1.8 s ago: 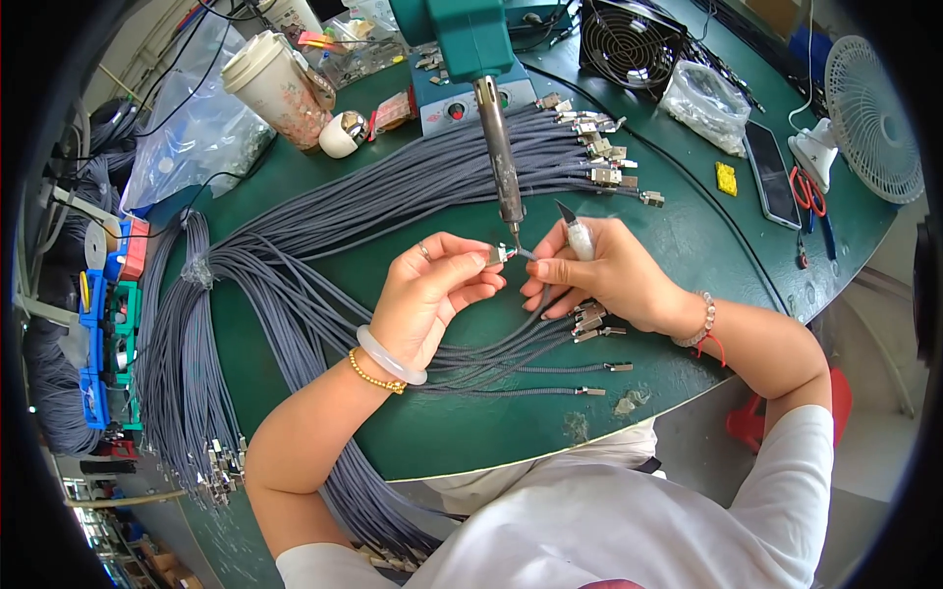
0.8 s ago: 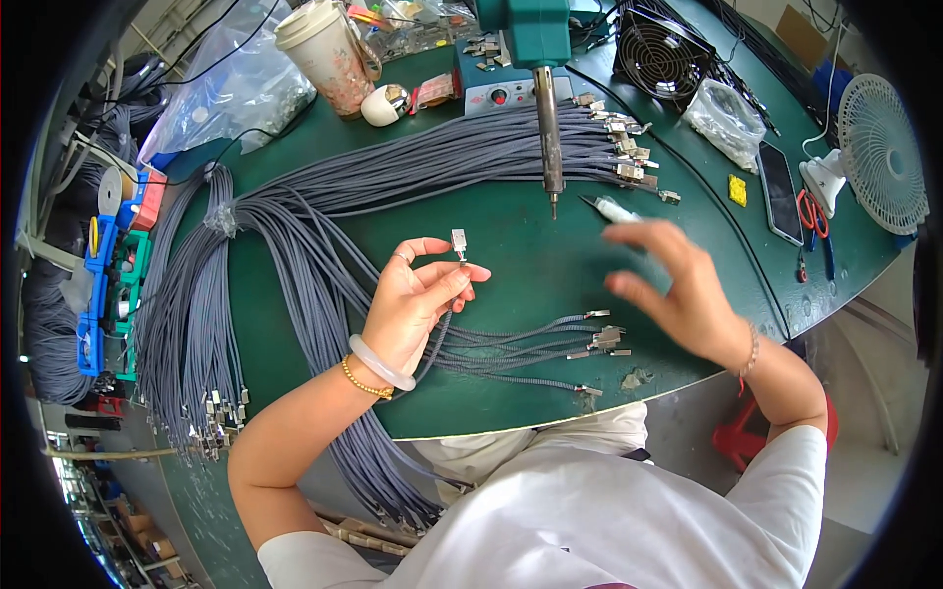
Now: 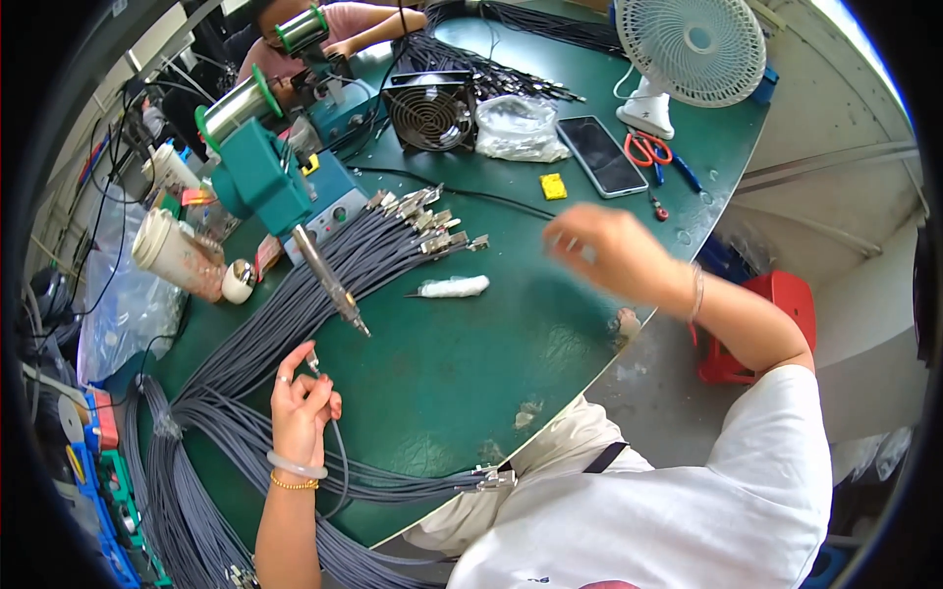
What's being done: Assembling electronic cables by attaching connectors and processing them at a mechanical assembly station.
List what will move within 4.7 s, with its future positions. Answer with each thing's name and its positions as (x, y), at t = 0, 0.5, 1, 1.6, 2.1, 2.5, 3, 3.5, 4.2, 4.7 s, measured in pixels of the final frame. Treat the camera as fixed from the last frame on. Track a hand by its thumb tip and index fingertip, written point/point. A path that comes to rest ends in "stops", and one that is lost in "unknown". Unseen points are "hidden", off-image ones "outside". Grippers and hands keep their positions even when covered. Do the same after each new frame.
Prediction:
orange-handled scissors: (645, 149) (647, 161) (642, 208) (457, 457) (454, 458) (454, 462) (449, 467) (443, 472) (533, 279) (543, 270)
gray USB cable: (342, 449) (313, 486) (304, 517) (318, 548) (324, 541) (324, 539) (324, 539) (323, 539) (325, 525) (332, 499)
left hand: (329, 381)/(310, 346) (308, 439)/(292, 411) (309, 484)/(291, 450) (330, 520)/(328, 481) (338, 513)/(337, 476) (340, 512)/(339, 475) (342, 512)/(340, 476) (340, 512)/(338, 475) (327, 489)/(321, 451) (335, 457)/(336, 449)
right hand: (566, 261)/(558, 244) (612, 166)/(627, 161) (549, 292)/(560, 286) (374, 537)/(416, 527) (378, 530)/(414, 521) (382, 527)/(415, 515) (382, 527)/(415, 514) (382, 527)/(413, 511) (521, 323)/(539, 304) (504, 301)/(533, 286)

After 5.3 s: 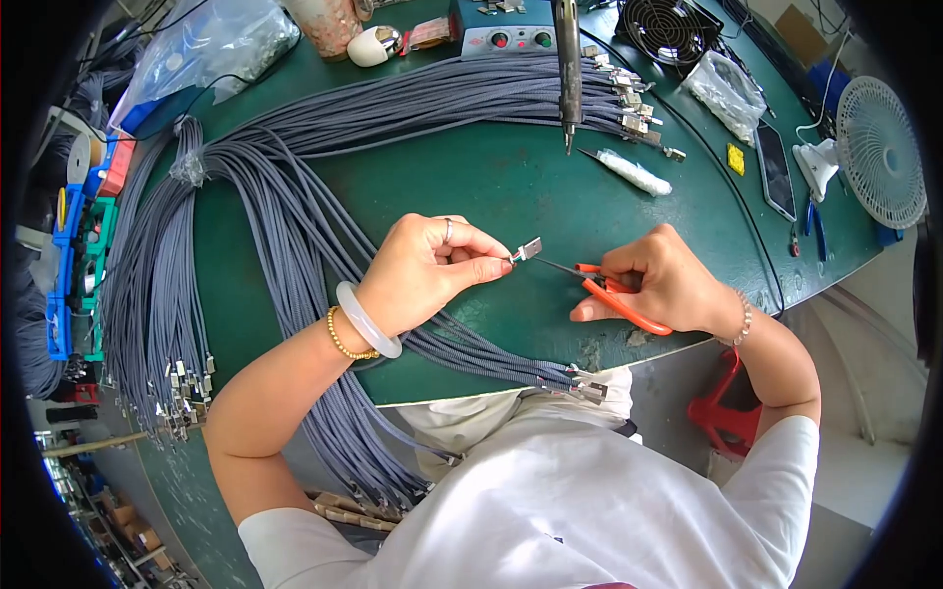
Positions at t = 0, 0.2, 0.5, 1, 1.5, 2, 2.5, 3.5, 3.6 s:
orange-handled scissors: (604, 290) (599, 290) (596, 291) (596, 290) (595, 289) (664, 198) (683, 164) stops
gray USB cable: (508, 261) (501, 261) (502, 262) (503, 261) (505, 259) (420, 320) (555, 255) (587, 184) (589, 185)
right hand: (588, 320)/(637, 298) (573, 314)/(621, 295) (570, 312)/(607, 292) (570, 311)/(607, 290) (575, 310)/(611, 288) (668, 202)/(683, 183) (597, 165)/(577, 183) (604, 126)/(597, 146) (605, 126)/(598, 146)

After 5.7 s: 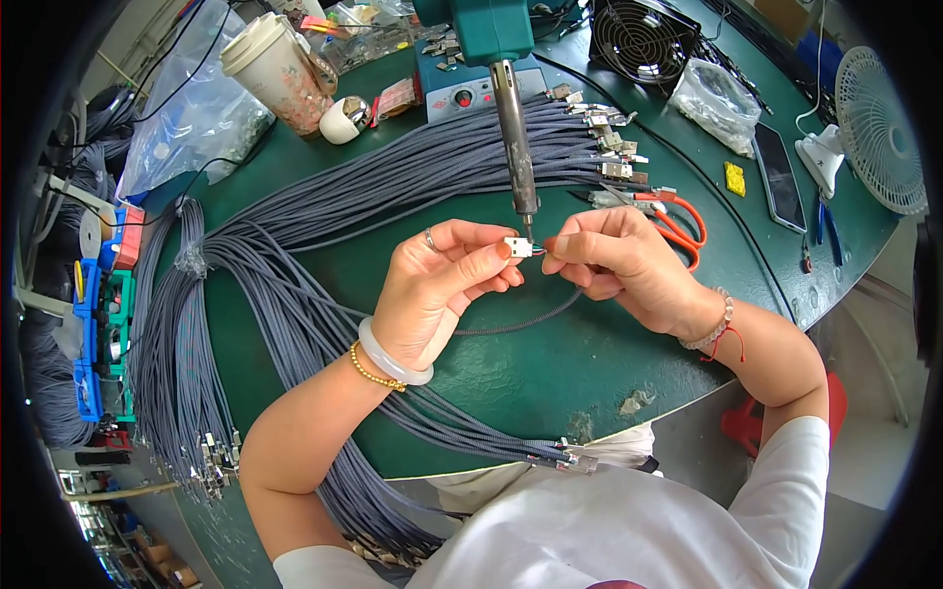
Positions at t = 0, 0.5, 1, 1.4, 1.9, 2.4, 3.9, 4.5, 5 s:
white-handled craft knife: (604, 199) (604, 199) (604, 199) (604, 199) (604, 199) (604, 199) (604, 199) (624, 212) (654, 129)
orange-handled scissors: (670, 219) (670, 219) (670, 219) (670, 219) (670, 219) (670, 219) (727, 227) (735, 189) (735, 189)
gray USB cable: (536, 320) (539, 327) (541, 323) (544, 319) (543, 319) (540, 318) (478, 588) hidden hidden
small bunch of gray USB cables: (464, 431) (464, 431) (464, 431) (464, 431) (464, 431) (464, 431) (427, 527) (269, 503) (294, 516)
left hand: (493, 253)/(507, 235) (500, 258)/(510, 238) (498, 255)/(512, 236) (500, 255)/(514, 237) (499, 252)/(513, 235) (499, 256)/(509, 238) outside/(441, 588) outside outside

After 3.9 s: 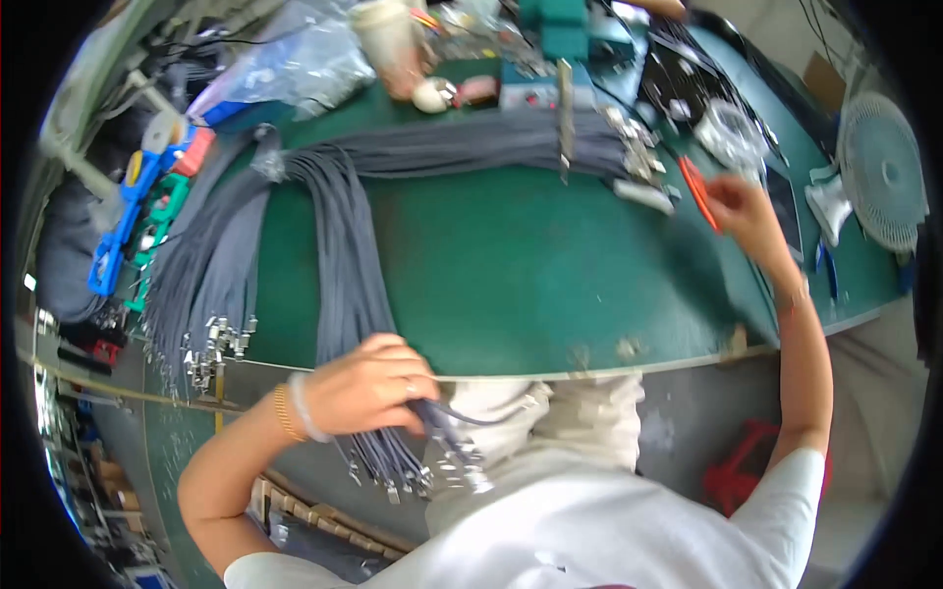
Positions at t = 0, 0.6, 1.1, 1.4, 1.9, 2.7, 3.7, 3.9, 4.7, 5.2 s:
white-handled craft knife: (642, 196) (626, 189) (653, 133) (649, 133) (651, 134) (648, 140) (645, 140) (641, 139) (674, 141) (539, 355)
small bunch of gray USB cables: (420, 405) (278, 349) (297, 364) (363, 317) stops
small bunch of gray USB cables: hidden hidden hidden hidden (501, 146) (546, 185) (543, 256) (539, 257) (445, 392) (423, 401)
left hand: (415, 439)/(429, 404) (297, 437)/(286, 428) (333, 441)/(326, 437) (403, 375)/(397, 362) (487, 163)/(488, 148) (513, 198)/(516, 180) (495, 276)/(509, 258) (502, 257)/(522, 241) (448, 390)/(483, 382) (400, 379)/(401, 364)
right hand: (705, 204)/(701, 196) (667, 206)/(671, 191) (663, 132)/(656, 127) (655, 133)/(646, 129) (660, 129)/(653, 126) (630, 140)/(647, 133) (626, 152)/(645, 145) (625, 151)/(644, 145) (637, 155)/(650, 150) (430, 392)/(428, 373)

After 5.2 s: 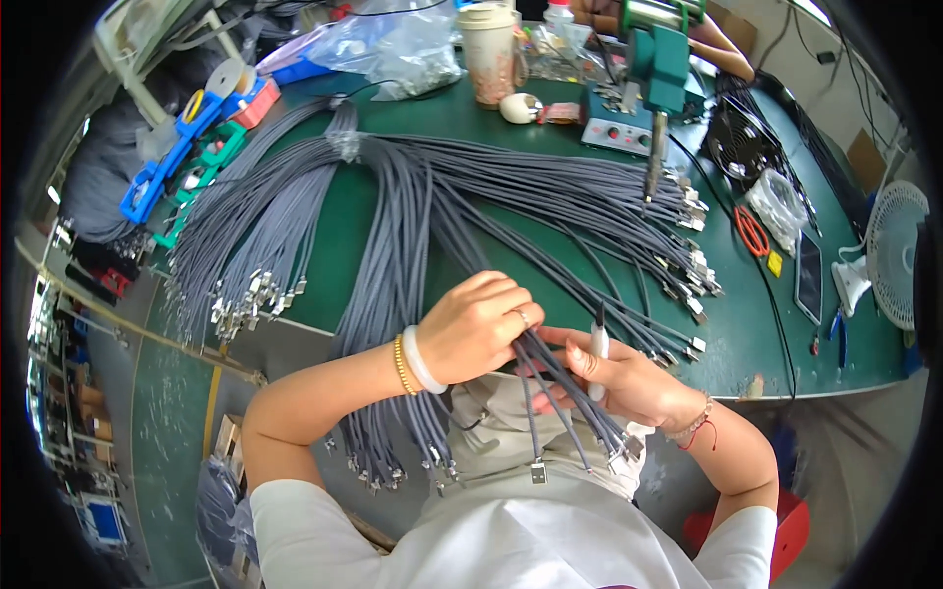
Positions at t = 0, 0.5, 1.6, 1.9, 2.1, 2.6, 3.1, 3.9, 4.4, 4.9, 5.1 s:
white-handled craft knife: (598, 350) (510, 356) (610, 313) (694, 239) (718, 196) (744, 195) (690, 380) (685, 343) (702, 176) (680, 173) (678, 175)
small bunch of gray USB cables: (405, 302) (384, 343) (401, 209) stops
small bunch of gray USB cables: (538, 361) (461, 353) (560, 281) (548, 258) (547, 277) (551, 262) (605, 307) (615, 306) (592, 206) (616, 201) (619, 202)
large bundle of gray USB cables: (545, 188) (545, 188) (545, 188) (553, 156) (558, 156) (567, 143) (585, 134) (585, 134) (573, 135) (576, 144) (576, 144)
left hand: (513, 337)/(527, 320) (378, 293)/(359, 218) (524, 262)/(556, 242) (574, 322)/(573, 319) (580, 349)/(587, 344) (590, 363)/(623, 364) (615, 338)/(615, 326) (609, 327)/(620, 319) (619, 191)/(614, 192) (639, 196)/(634, 193) (644, 198)/(637, 194)
right hand: (566, 348)/(539, 337) (474, 369)/(456, 349) (588, 343)/(565, 339) (672, 239)/(650, 230) (698, 189)/(682, 184) (727, 185)/(711, 185) (657, 356)/(642, 324) (664, 334)/(643, 304) (683, 168)/(670, 168) (655, 178)/(651, 179) (654, 178)/(652, 179)

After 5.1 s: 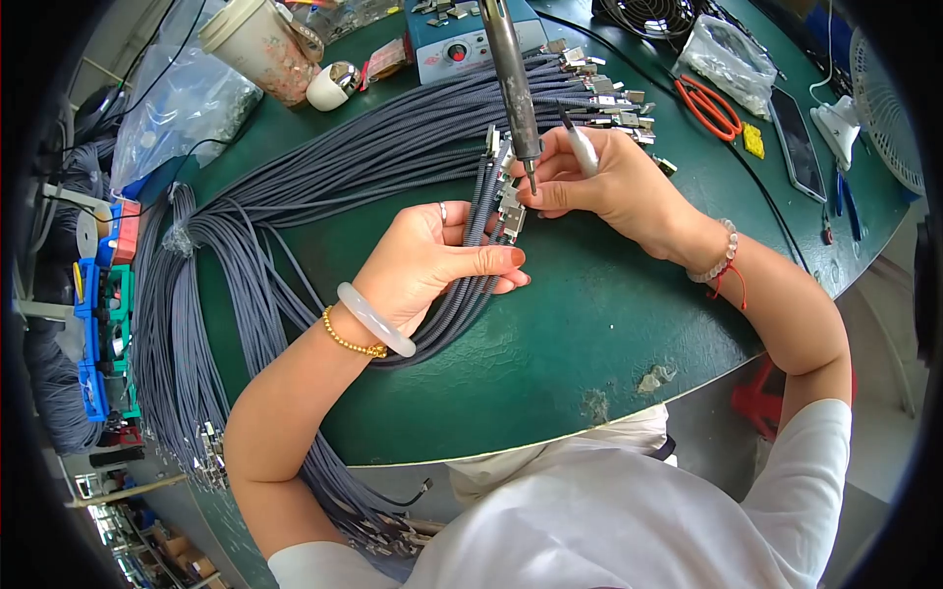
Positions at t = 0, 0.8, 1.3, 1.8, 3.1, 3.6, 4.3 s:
white-handled craft knife: (581, 149) (614, 153) (626, 153) (616, 136) (613, 165) (617, 259) (841, 473)
small bunch of gray USB cables: (471, 287) (484, 283) (488, 279) (491, 278) (465, 313) (479, 304) (527, 288)
gray USB cable: hidden (495, 267) (494, 277) (512, 407) stops
gray USB cable: hidden hidden hidden (503, 225) (528, 385) stops
gray USB cable: hidden hidden hidden hidden (513, 367) (530, 346) (570, 346)
left hand: (518, 256)/(506, 238) (536, 235)/(526, 220) (537, 225)/(532, 215) (543, 225)/(540, 218) (501, 260)/(503, 258) (520, 244)/(519, 241) (559, 239)/(555, 233)
right hand: (529, 188)/(528, 180) (563, 190)/(558, 189) (571, 192)/(566, 192) (564, 169)/(562, 174) (570, 207)/(565, 209) (617, 315)/(616, 287) (847, 525)/(796, 564)

